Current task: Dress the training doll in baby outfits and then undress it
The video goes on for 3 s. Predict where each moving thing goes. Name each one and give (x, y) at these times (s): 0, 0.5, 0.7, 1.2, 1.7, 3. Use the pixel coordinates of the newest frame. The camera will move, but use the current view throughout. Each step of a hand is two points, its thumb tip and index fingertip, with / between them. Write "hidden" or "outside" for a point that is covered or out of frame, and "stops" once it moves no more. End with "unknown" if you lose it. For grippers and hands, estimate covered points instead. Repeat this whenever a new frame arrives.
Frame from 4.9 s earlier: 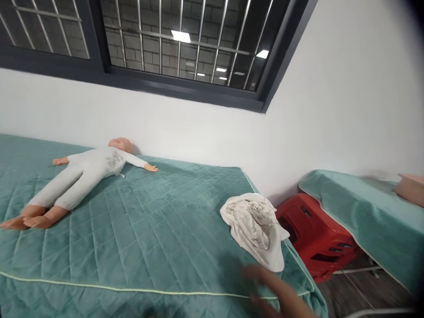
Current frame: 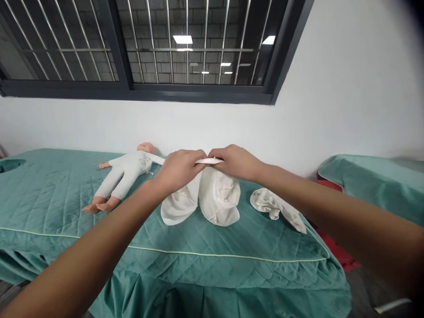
white baby top: (204, 193) (209, 182) (213, 194) (208, 215) (207, 207) (206, 190)
left hand: (203, 162)/(205, 161) (179, 163)/(173, 164) (179, 167)/(172, 170) (196, 198)/(198, 195) (197, 186)/(193, 178) (199, 173)/(194, 169)
right hand: (211, 161)/(210, 162) (250, 165)/(243, 165) (248, 170)/(247, 171) (212, 200)/(211, 195) (216, 186)/(220, 178) (213, 176)/(220, 171)

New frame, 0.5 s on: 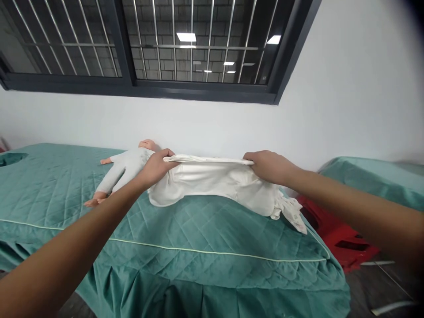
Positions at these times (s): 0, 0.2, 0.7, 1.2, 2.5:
white baby top: (211, 180) (214, 192) (209, 213) (208, 205) (207, 189)
left hand: (181, 160)/(176, 161) (182, 164)/(173, 167) (196, 196)/(199, 194) (198, 184)/(194, 176) (200, 172)/(195, 167)
right hand: (253, 164)/(245, 164) (250, 169)/(249, 170) (212, 198)/(212, 194) (217, 185)/(221, 176) (214, 174)/(221, 170)

